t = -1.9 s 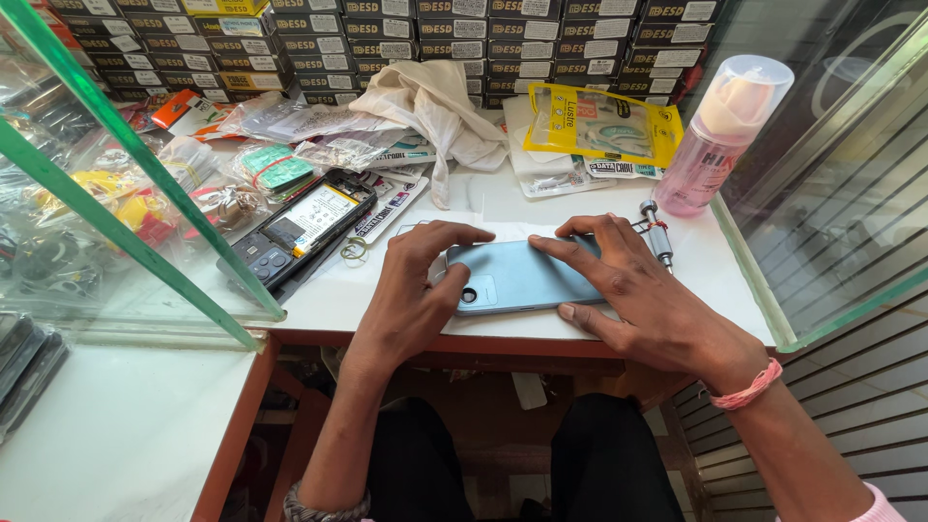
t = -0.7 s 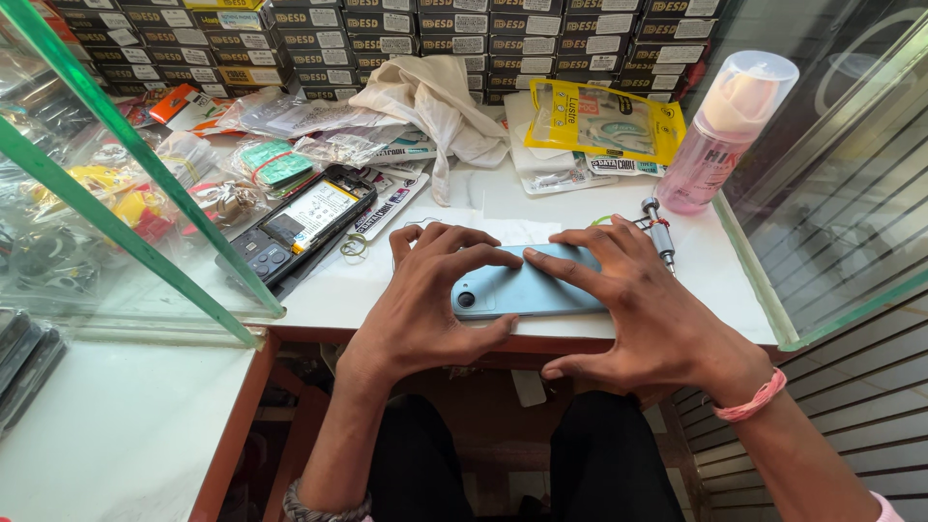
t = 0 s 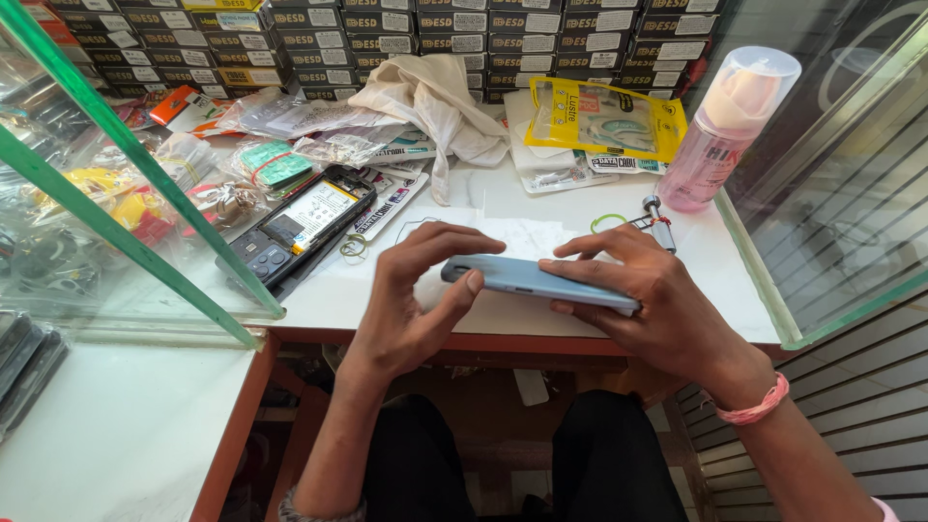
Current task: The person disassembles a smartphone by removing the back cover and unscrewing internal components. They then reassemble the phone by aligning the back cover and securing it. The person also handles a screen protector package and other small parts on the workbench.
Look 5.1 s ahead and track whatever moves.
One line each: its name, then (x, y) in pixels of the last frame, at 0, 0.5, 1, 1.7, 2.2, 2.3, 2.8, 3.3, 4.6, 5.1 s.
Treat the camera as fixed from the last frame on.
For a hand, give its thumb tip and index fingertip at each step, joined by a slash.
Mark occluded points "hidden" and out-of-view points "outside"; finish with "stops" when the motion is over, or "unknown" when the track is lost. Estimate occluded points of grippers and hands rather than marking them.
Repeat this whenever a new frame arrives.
light blue phone back housing: (538, 283) (535, 259) (525, 258) (522, 243) (529, 241) (524, 244) (509, 238) (512, 237) (505, 234) (484, 224)
left hand: (480, 282)/(500, 251) (489, 269)/(488, 239) (483, 268)/(488, 237) (478, 263)/(483, 227) (483, 275)/(491, 238) (478, 274)/(484, 231) (482, 279)/(491, 252) (498, 288)/(501, 254) (492, 291)/(504, 264) (486, 263)/(499, 232)
right hand: (562, 317)/(542, 266) (555, 277)/(549, 238) (540, 271)/(534, 239) (553, 255)/(553, 225) (542, 258)/(528, 239) (545, 260)/(531, 241) (526, 286)/(512, 246) (527, 288)/(513, 251) (524, 298)/(518, 272) (543, 275)/(533, 251)

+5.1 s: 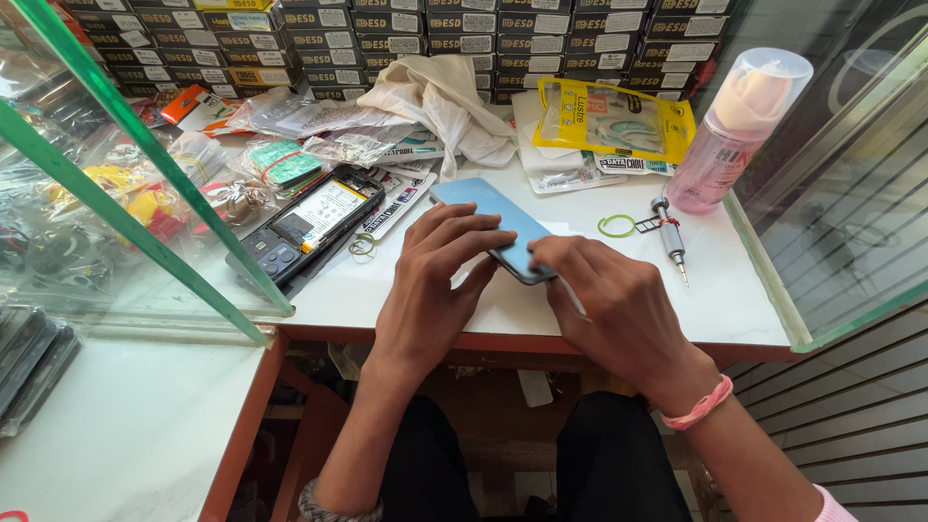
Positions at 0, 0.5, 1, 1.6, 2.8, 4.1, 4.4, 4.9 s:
light blue phone back housing: (494, 225) (497, 220) (520, 221) (525, 225) (530, 216) (539, 205) (539, 220) (550, 216)
left hand: (495, 263)/(509, 233) (492, 255)/(512, 224) (511, 236)/(516, 211) (524, 237)/(525, 211) (521, 231)/(509, 191) (503, 218)/(500, 189) (507, 239)/(518, 212) (507, 231)/(513, 196)
right hand: (553, 276)/(543, 251) (577, 256)/(523, 219) (564, 245)/(539, 203) (554, 243)/(541, 206) (574, 231)/(569, 204) (583, 216)/(580, 189) (566, 232)/(555, 204) (582, 225)/(575, 198)

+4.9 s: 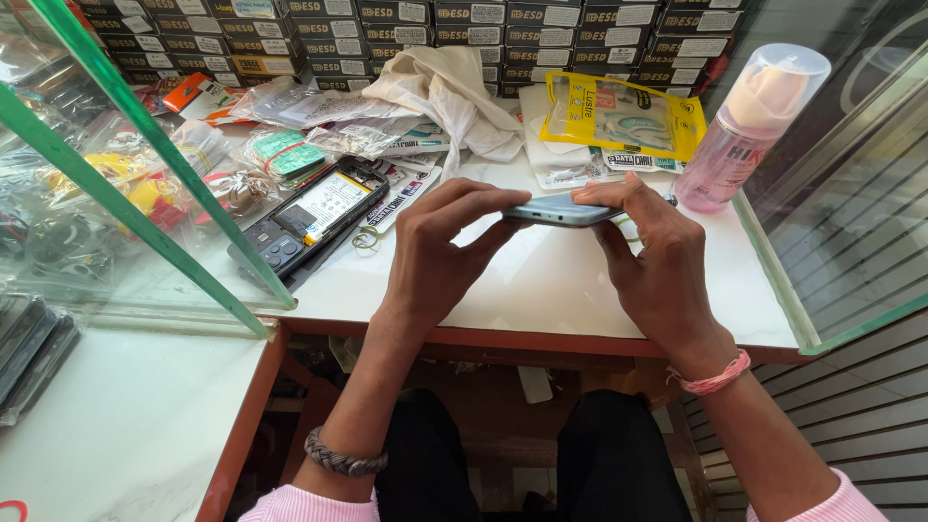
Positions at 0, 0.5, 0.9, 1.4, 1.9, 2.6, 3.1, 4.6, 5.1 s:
light blue phone back housing: (563, 212) (564, 216) (573, 217) (583, 211) (583, 211) (562, 229) stops
left hand: (518, 227)/(525, 191) (519, 236)/(529, 208) (521, 234)/(532, 212) (541, 244)/(537, 222) (549, 257)/(546, 246) (535, 241)/(535, 226) (541, 239)/(539, 220) (532, 228)/(534, 210) (543, 235)/(549, 209)
right hand: (594, 221)/(588, 194) (565, 240)/(562, 202) (569, 244)/(558, 217) (574, 242)/(578, 204) (562, 248)/(555, 229) (571, 241)/(563, 213) (578, 246)/(572, 217) (574, 242)/(576, 201) (583, 238)/(578, 212)

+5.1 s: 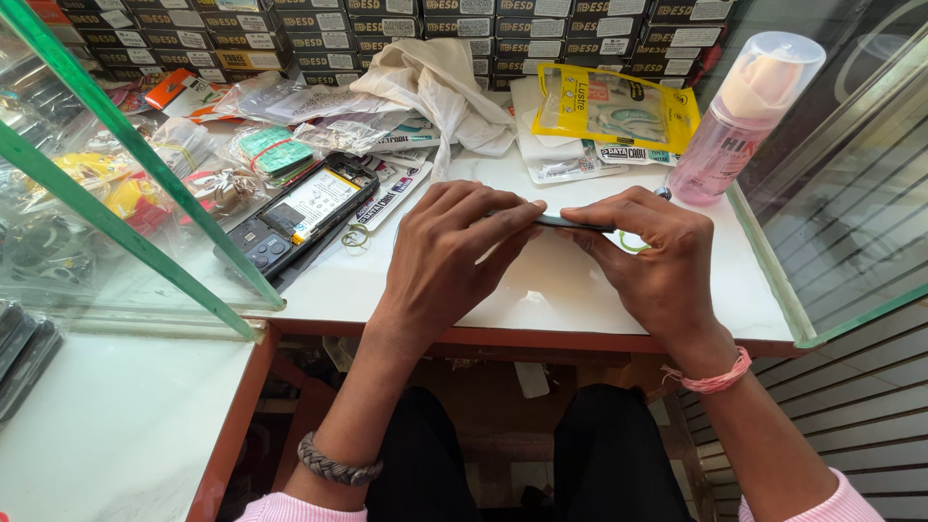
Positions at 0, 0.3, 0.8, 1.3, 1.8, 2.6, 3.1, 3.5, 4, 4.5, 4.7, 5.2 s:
light blue phone back housing: (547, 220) (550, 223) (527, 209) (535, 208) (537, 198) (542, 214) (541, 212) (547, 204) (537, 191) (519, 194) (517, 185) (509, 181)
left hand: (532, 230)/(538, 204) (526, 234)/(540, 210) (515, 216)/(518, 200) (510, 207)/(514, 188) (499, 199)/(502, 178) (521, 246)/(528, 219) (518, 225)/(520, 208) (510, 213)/(513, 197) (490, 196)/(492, 174) (472, 182)/(464, 151) (469, 176)/(457, 149) (461, 171)/(444, 135)
right hand: (574, 234)/(568, 207) (569, 237)/(563, 212) (565, 229)/(571, 190) (569, 230)/(576, 196) (585, 222)/(577, 182) (560, 237)/(544, 212) (568, 232)/(559, 200) (586, 217)/(584, 184) (585, 208)/(595, 173) (586, 207)/(588, 191) (577, 222)/(570, 216) (592, 198)/(572, 208)

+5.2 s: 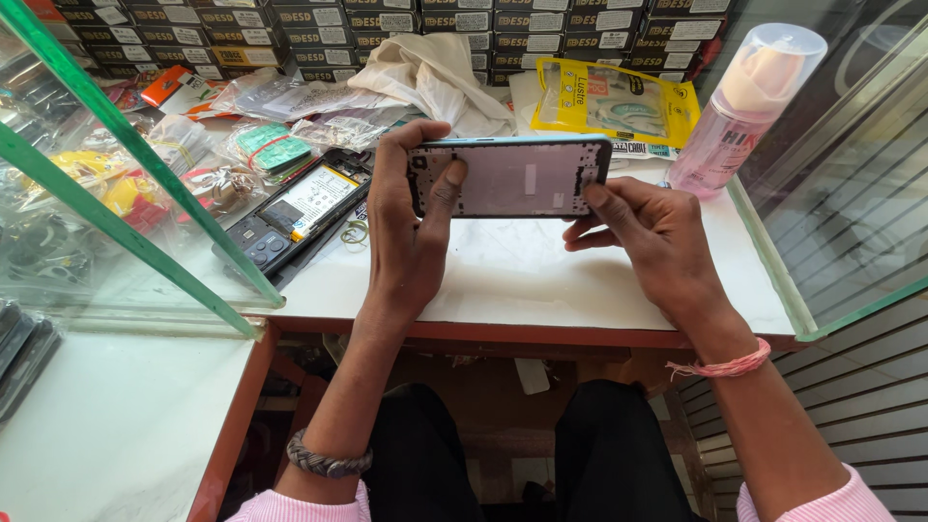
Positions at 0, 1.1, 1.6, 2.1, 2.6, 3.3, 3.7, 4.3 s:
light blue phone back housing: (509, 177) (528, 167) (526, 168) (526, 172) (533, 185) stops
small silver screwdriver: hidden (657, 213) (667, 188) (664, 191) (692, 198) stops
black SIM card tray: (655, 216) (655, 216) (655, 216) (595, 223) (535, 230) (535, 238) (538, 237) (543, 235)
left hand: (461, 166)/(443, 130) (492, 194)/(500, 155) (491, 195)/(497, 154) (489, 200)/(503, 159) (491, 221)/(517, 173) (496, 229)/(523, 185) stops
right hand: (593, 194)/(572, 204) (668, 211)/(667, 194) (684, 218)/(664, 195) (664, 201)/(681, 187) (553, 240)/(546, 231) (559, 243)/(550, 239) (561, 234)/(554, 235) (568, 227)/(562, 227)

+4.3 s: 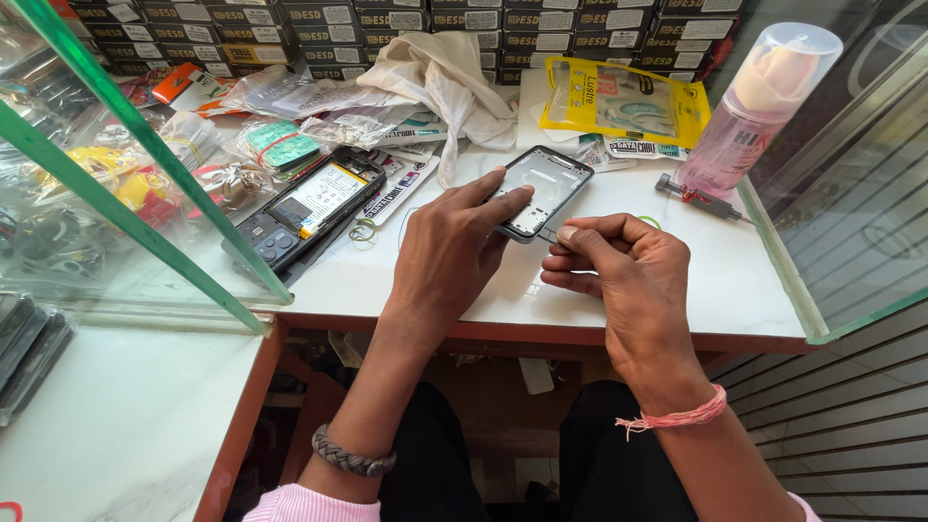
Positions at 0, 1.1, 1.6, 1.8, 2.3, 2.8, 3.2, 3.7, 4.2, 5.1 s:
light blue phone back housing: (538, 191) (538, 184) (551, 187) (553, 189) (559, 185) (561, 183) (566, 185) (568, 188) (562, 187) (559, 185)
black SIM card tray: (550, 235) (560, 226) (545, 205) (537, 202) (546, 195) hidden hidden hidden hidden (519, 227)
left hand: (497, 235)/(529, 187) (506, 223)/(525, 177) (521, 207)/(529, 175) (516, 211)/(530, 177) (536, 216)/(537, 169) (529, 219)/(518, 199) (529, 221)/(517, 207) (531, 228)/(526, 212) (529, 234)/(523, 223) (503, 207)/(503, 197)
right hand: (574, 227)/(568, 227) (554, 229)/(548, 209) (559, 227)/(559, 201) (551, 219)/(548, 196) (560, 208)/(556, 185) (565, 211)/(560, 186) (571, 216)/(565, 196) (569, 234)/(552, 203) (574, 245)/(544, 212) (562, 228)/(552, 141)

